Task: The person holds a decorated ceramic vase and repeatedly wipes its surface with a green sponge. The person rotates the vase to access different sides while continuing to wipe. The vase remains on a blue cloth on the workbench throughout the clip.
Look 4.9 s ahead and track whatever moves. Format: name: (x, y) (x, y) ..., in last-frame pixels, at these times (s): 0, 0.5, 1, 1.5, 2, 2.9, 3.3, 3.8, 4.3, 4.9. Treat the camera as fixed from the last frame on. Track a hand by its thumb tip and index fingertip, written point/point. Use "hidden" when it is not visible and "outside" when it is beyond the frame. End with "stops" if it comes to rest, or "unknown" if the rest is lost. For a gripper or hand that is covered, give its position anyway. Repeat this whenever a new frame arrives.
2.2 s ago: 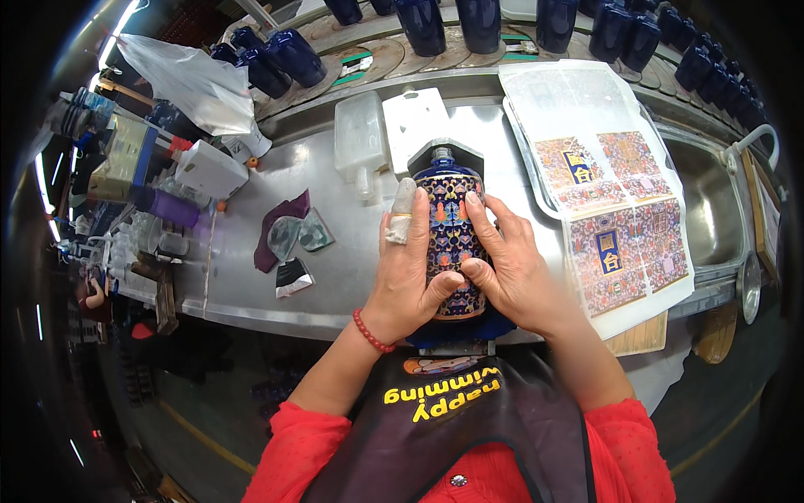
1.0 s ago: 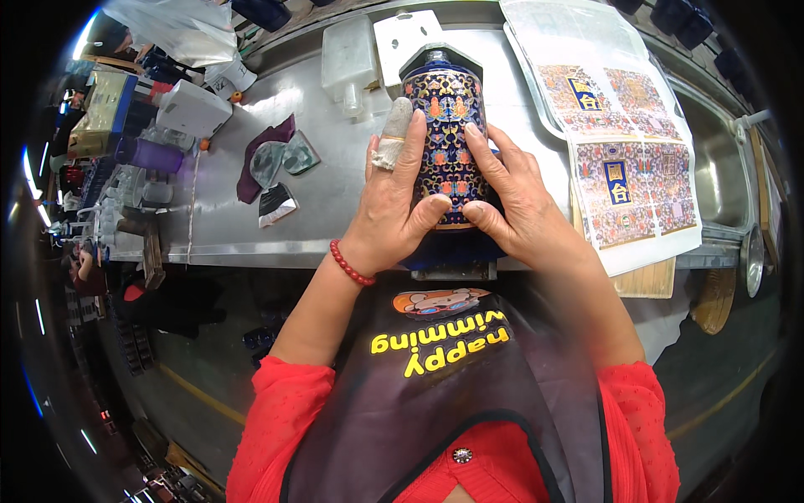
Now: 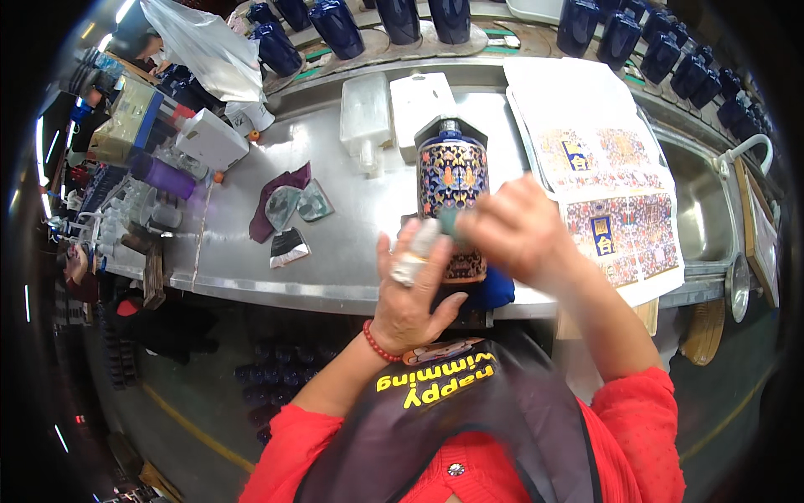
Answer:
flat green sponge scraper: (452, 224) (476, 217) (495, 211) hidden hidden hidden (468, 260) (517, 211) (519, 206) (501, 223)
left hand: (465, 296)/(451, 238) (474, 299)/(436, 201) (483, 283)/(445, 184) (478, 262)/(443, 169) (479, 248)/(441, 154) (487, 242)/(456, 153) (461, 305)/(424, 217) (487, 303)/(441, 207) (494, 286)/(449, 193) (472, 287)/(444, 218)
right hand: (478, 236)/(475, 224) (499, 232)/(479, 188) (494, 239)/(473, 191) (494, 225)/(473, 173) (493, 219)/(470, 167) (502, 202)/(488, 155) (470, 241)/(461, 227) (514, 218)/(514, 205) (520, 201)/(520, 178) (499, 247)/(475, 216)

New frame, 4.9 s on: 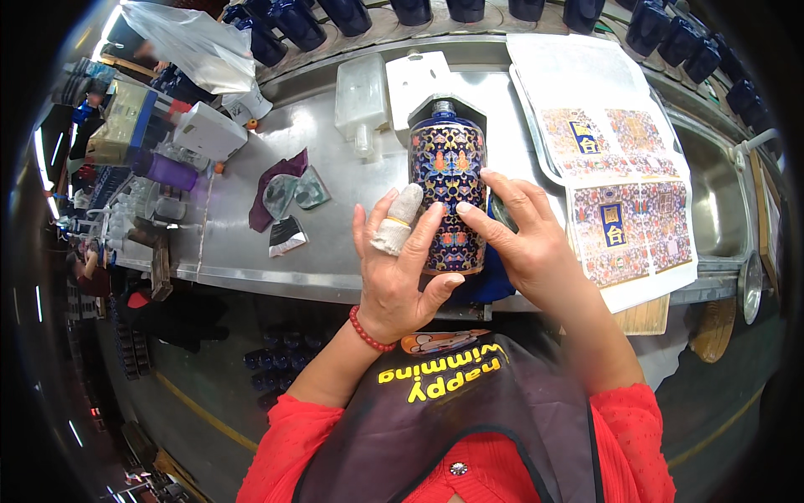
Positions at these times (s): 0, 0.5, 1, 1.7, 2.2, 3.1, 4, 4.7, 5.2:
left hand: (467, 280)/(437, 206) (491, 281)/(462, 210) (495, 286)/(460, 208) (480, 284)/(444, 210) (460, 262)/(427, 202) (469, 269)/(437, 202) (477, 280)/(436, 200) (470, 266)/(429, 179) (462, 252)/(432, 166)

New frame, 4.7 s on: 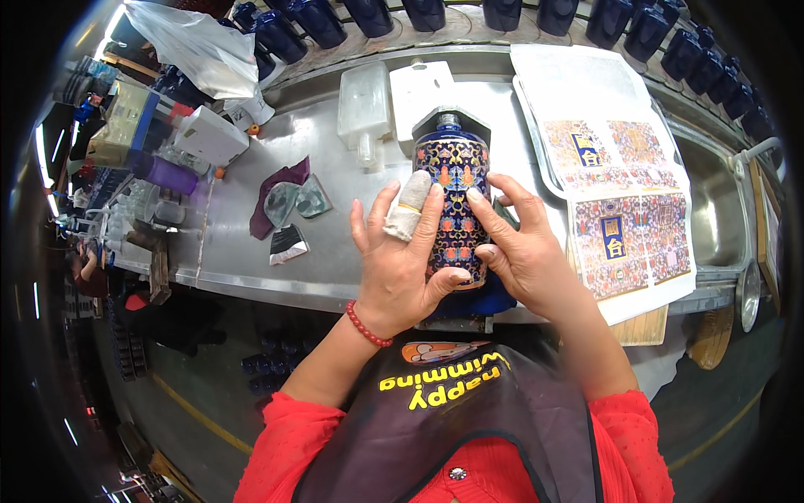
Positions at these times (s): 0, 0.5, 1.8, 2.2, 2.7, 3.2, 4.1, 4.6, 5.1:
flat green sponge scraper: (505, 215) hidden (506, 230) (507, 243) (504, 250) (508, 253) (519, 261) (491, 267) (518, 230)
left hand: (473, 280)/(432, 192) (465, 267)/(436, 179) (446, 258)/(435, 185) (445, 281)/(433, 212) (455, 303)/(439, 228) (460, 306)/(440, 231) (474, 326)/(474, 276) (454, 299)/(431, 227) (470, 292)/(442, 217)
right hand: (479, 250)/(472, 198) (477, 241)/(474, 183) (475, 261)/(468, 205) (476, 281)/(468, 224) (473, 291)/(467, 233) (475, 292)/(469, 235) (506, 273)/(512, 242) (497, 268)/(491, 255) (514, 242)/(517, 222)

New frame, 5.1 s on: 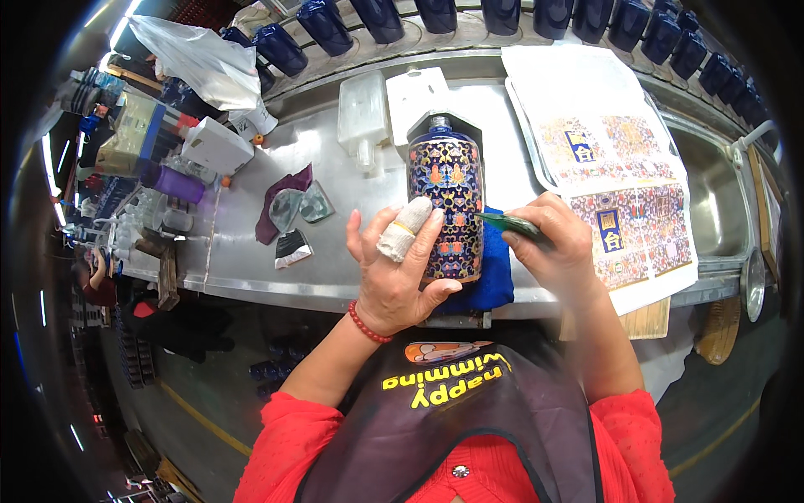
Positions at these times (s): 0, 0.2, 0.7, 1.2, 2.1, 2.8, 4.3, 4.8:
flat green sponge scraper: (510, 225) (507, 218) (489, 203) (462, 184) (514, 250) (509, 229) hidden hidden
left hand: (465, 287)/(436, 215) (475, 287)/(448, 211) (463, 266)/(433, 190) (464, 289)/(425, 201) (457, 315)/(437, 266) (456, 313)/(444, 258) (451, 205)/(433, 149) (458, 204)/(438, 148)
right hand: (507, 237)/(509, 217) (505, 227)/(506, 208) (499, 216)/(495, 187) (474, 189)/(468, 172) (506, 266)/(502, 245) (500, 237)/(502, 216) (503, 175)/(456, 139) (504, 178)/(459, 142)

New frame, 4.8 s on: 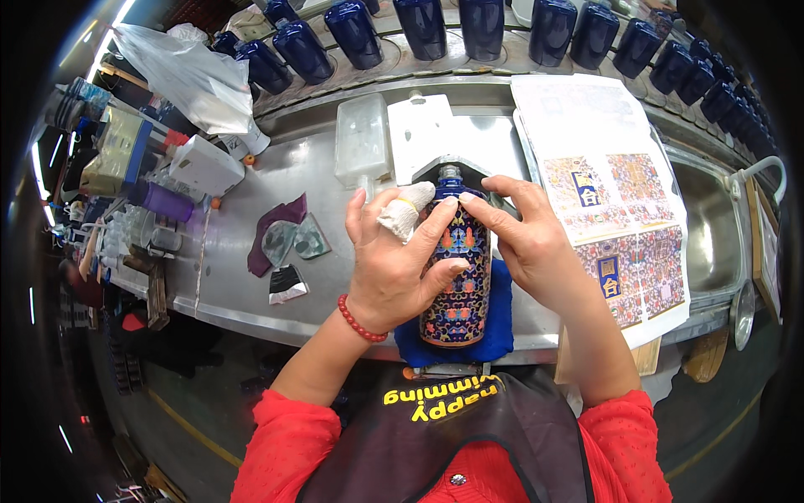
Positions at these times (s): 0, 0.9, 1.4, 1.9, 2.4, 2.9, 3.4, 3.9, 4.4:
blue patterned ceramic vase: (454, 260) (454, 261) (455, 260) (454, 259) (456, 260) (453, 260) (453, 244) (451, 254) (451, 258)
flat green sponge scraper: hidden hidden hidden hidden (501, 228) (521, 228) (510, 200) (509, 209) (469, 355)
left hand: (465, 264)/(447, 202) (468, 268)/(443, 200) (468, 274)/(441, 202) (468, 289)/(438, 196) (488, 283)/(470, 188) (475, 285)/(453, 201) (469, 337)/(493, 295) (462, 335)/(445, 285) (466, 330)/(431, 267)
right hand: (511, 231)/(470, 197) (509, 242)/(473, 201) (501, 245)/(473, 203) (500, 249)/(480, 195) (511, 248)/(498, 198) (519, 218)/(526, 201) (509, 183)/(507, 165) (506, 195)/(504, 178) (480, 338)/(464, 333)

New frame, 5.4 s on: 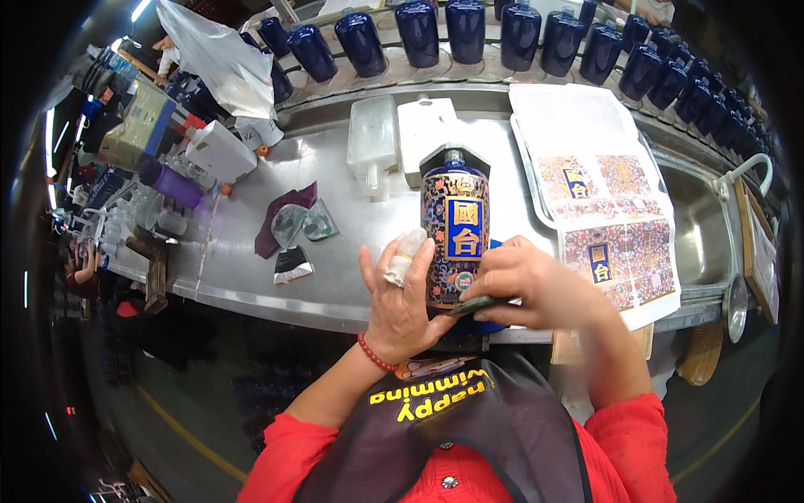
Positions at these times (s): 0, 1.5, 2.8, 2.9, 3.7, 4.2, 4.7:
flat green sponge scraper: (474, 306) (417, 195) (492, 309) (509, 285) (500, 287) stops
left hand: (463, 308)/(429, 244) (463, 308)/(449, 269) (457, 308)/(419, 242) (452, 308)/(412, 247) (444, 345)/(424, 297) (454, 343)/(442, 303) (450, 341)/(441, 303)
right hand: (476, 291)/(462, 273) (438, 196)/(442, 184) (498, 319)/(489, 304) (504, 302)/(502, 287) (492, 280)/(497, 268) stops

